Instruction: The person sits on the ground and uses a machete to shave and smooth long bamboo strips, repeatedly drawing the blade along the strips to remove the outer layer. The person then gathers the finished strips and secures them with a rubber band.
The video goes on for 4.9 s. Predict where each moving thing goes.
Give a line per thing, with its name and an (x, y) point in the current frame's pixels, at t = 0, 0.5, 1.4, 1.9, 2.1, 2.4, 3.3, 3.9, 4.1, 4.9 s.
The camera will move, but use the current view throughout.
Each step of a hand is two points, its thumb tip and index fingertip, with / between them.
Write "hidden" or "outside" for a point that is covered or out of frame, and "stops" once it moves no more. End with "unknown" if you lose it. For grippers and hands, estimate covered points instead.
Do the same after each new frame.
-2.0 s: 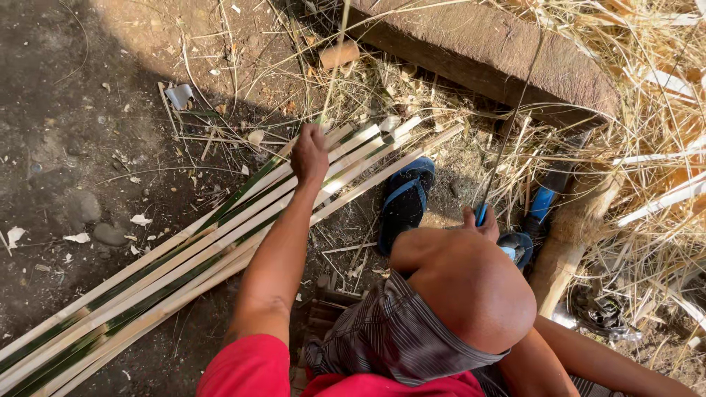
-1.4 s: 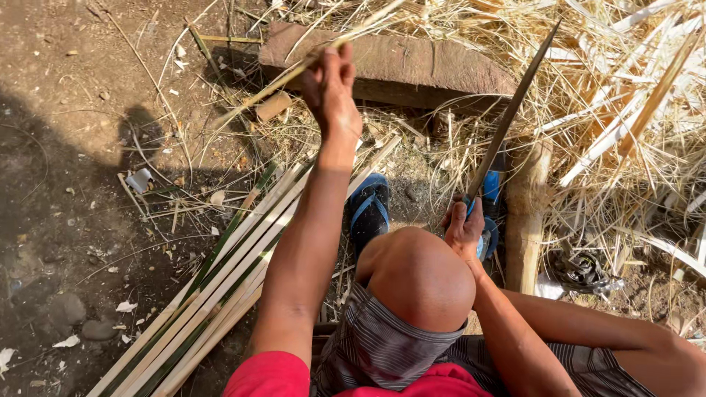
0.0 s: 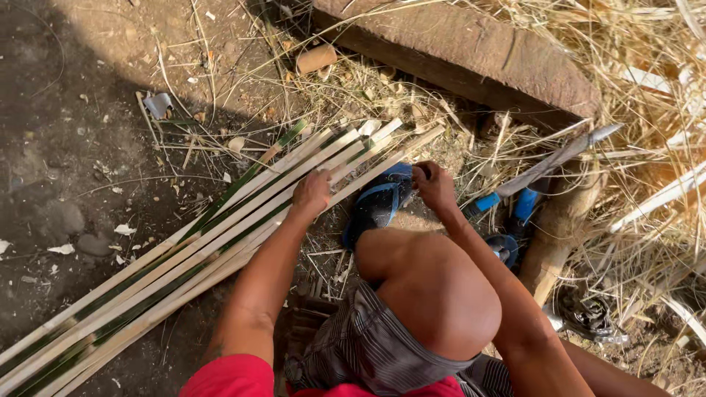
bundle of long bamboo strips: (215, 245) (181, 262) (159, 269) (207, 252) (227, 243) (239, 233) (255, 233) (305, 212) (340, 190) (318, 197)
left hand: (326, 179)/(329, 174) (310, 195)/(300, 168) (304, 197)/(283, 160) (334, 194)/(328, 170) (370, 191)/(363, 166) (404, 185)/(394, 157) (298, 214)/(284, 189) (373, 189)/(356, 163) (405, 163)/(385, 146) (451, 119)/(447, 131)
right hand: (417, 167)/(417, 166) (416, 146)/(422, 145) (424, 146)/(420, 146) (446, 138)/(430, 140) (451, 141)/(431, 133) (454, 143)/(429, 137) (481, 95)/(482, 98) (509, 107)/(494, 112) (505, 110)/(488, 111) (474, 123)/(468, 128)

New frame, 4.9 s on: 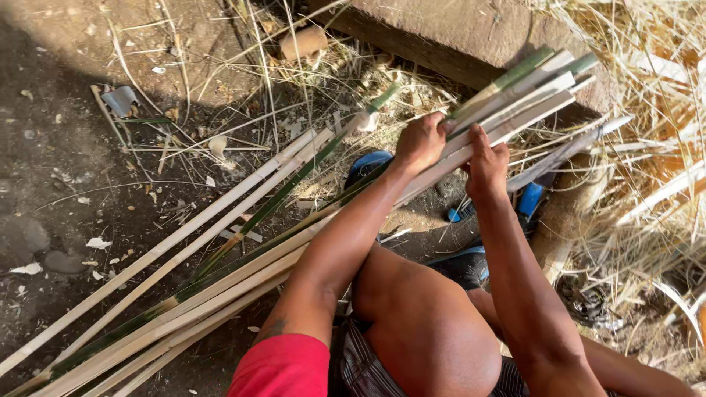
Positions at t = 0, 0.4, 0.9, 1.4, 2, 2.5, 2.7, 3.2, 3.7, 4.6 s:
bundle of long bamboo strips: (303, 240) (307, 233) (289, 243) (279, 242) (290, 237) (330, 205) (331, 207) (295, 222) (296, 225) (283, 198)
left hand: (450, 122)/(445, 133) (341, 136)/(341, 133) (282, 196)/(265, 153) (279, 197)/(267, 164) (335, 177)/(321, 136) (404, 96)/(403, 77) (396, 83)/(398, 74) (314, 143)/(297, 121) (304, 170)/(292, 152) (341, 164)/(334, 148)
right hand: (475, 128)/(468, 132) (496, 127)/(497, 131) (510, 125)/(495, 119) (384, 105)/(390, 95) (416, 44)/(415, 61) (410, 79)/(421, 71) (400, 101)/(425, 67) (665, 16)/(652, 18) (462, 149)/(458, 164) (392, 108)/(408, 106)

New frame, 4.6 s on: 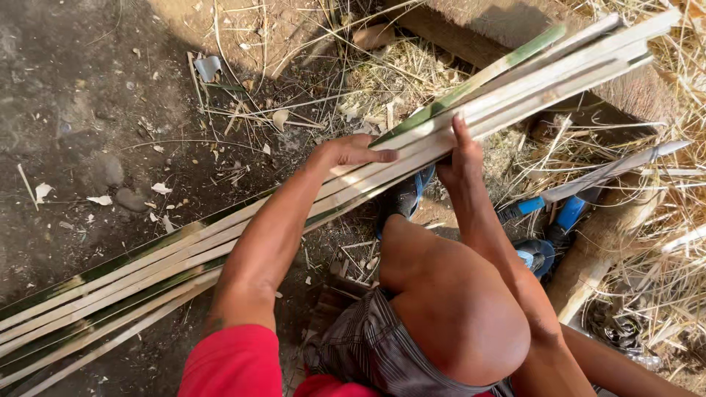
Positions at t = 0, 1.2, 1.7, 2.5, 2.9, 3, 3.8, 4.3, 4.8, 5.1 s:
machete with blue handle: (593, 178) (593, 178) (593, 178) (593, 178) (593, 178) (593, 178) (593, 178) (602, 195) (610, 213) (688, 240)
bundle of long bamboo strips: (336, 190) (447, 162) (550, 164) stops
dark rubber band strip: hidden hidden hidden (572, 391) outside outside outside outside outside outside
left hand: (398, 163)/(387, 150) (467, 168)/(475, 106) outside outside outside outside outside outside outside outside
right hand: (454, 116)/(463, 118) (507, 207)/(502, 204) outside outside/(568, 396) outside outside outside (579, 297)/(586, 285) (552, 235)/(567, 230) (621, 295)/(628, 288)

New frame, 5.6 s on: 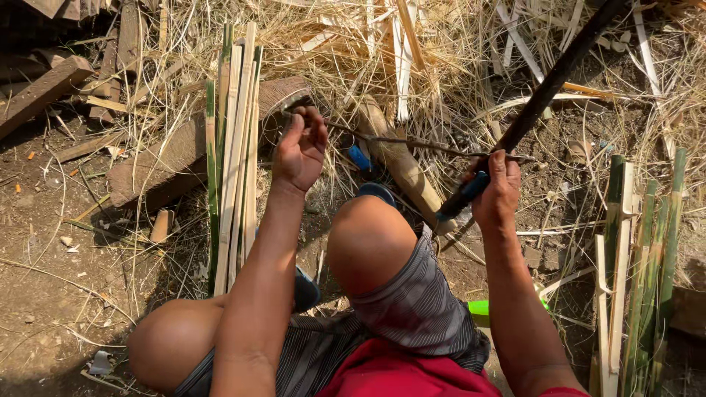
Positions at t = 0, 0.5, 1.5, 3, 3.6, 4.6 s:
machete with blue handle: (541, 101) (594, 137) (596, 165) (300, 207) stops
dark rubber band strip: (414, 142) (527, 200) (539, 195) (246, 122) (213, 174) (224, 180)
left hand: (299, 117)/(307, 112) (397, 108)/(374, 77) (538, 175)/(530, 179) (241, 131)/(246, 132) (224, 169)/(204, 184) (220, 180)/(222, 177)
right hand: (499, 153)/(490, 161) (532, 194)/(525, 197) (562, 206)/(519, 220) (264, 122)/(264, 117) (217, 168)/(227, 158) (221, 169)/(223, 160)

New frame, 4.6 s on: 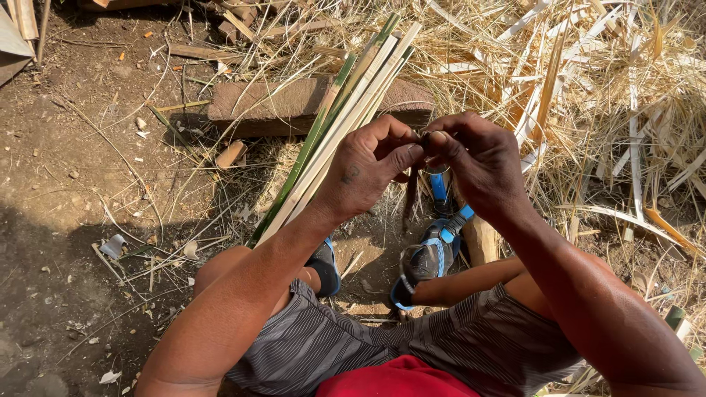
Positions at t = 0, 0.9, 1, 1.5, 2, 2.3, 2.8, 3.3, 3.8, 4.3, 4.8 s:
dark rubber band strip: (418, 154) (418, 132) (418, 130) (418, 128) (422, 132) (421, 133) (429, 138) (352, 83) (408, 128) (410, 122) (461, 106)
left hand: (419, 153)/(413, 150) (411, 140)/(404, 138) (409, 138)/(401, 135) (412, 144)/(404, 138) (419, 146)/(410, 136) (419, 148)/(414, 144) (442, 169)/(435, 160) (249, 43)/(257, 41) (391, 142)/(402, 122) (390, 133)/(400, 139) (384, 169)/(377, 191)
right hand: (429, 144)/(425, 137) (429, 139)/(428, 122) (432, 138)/(430, 131) (439, 131)/(440, 135) (429, 139)/(434, 140) (428, 140)/(436, 140) (437, 127)/(446, 134) (443, 135)/(440, 139) (416, 156)/(417, 158) (427, 139)/(434, 156) (525, 81)/(512, 115)

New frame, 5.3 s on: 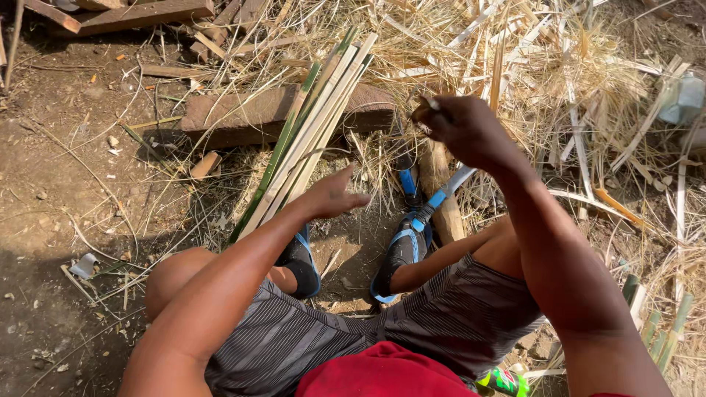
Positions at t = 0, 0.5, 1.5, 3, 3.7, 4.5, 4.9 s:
bundle of long bamboo strips: (278, 176) (277, 173) (265, 181) (283, 198) (299, 214) (305, 215) (309, 219)
dark rubber band strip: (425, 108) (383, 135) (335, 156) (318, 164) (324, 174) (294, 155) (304, 154)
left hand: (371, 191)/(355, 171) (321, 133)/(324, 131) (299, 131)/(287, 124) (306, 161)/(305, 156) (289, 150)/(296, 156) (277, 151)/(286, 150) (301, 150)/(308, 147)
right hand: (434, 116)/(427, 126) (383, 140)/(379, 156) (338, 148)/(337, 155) (282, 142)/(294, 149) (343, 192)/(343, 200) (334, 192)/(335, 184) (331, 194)/(330, 195)

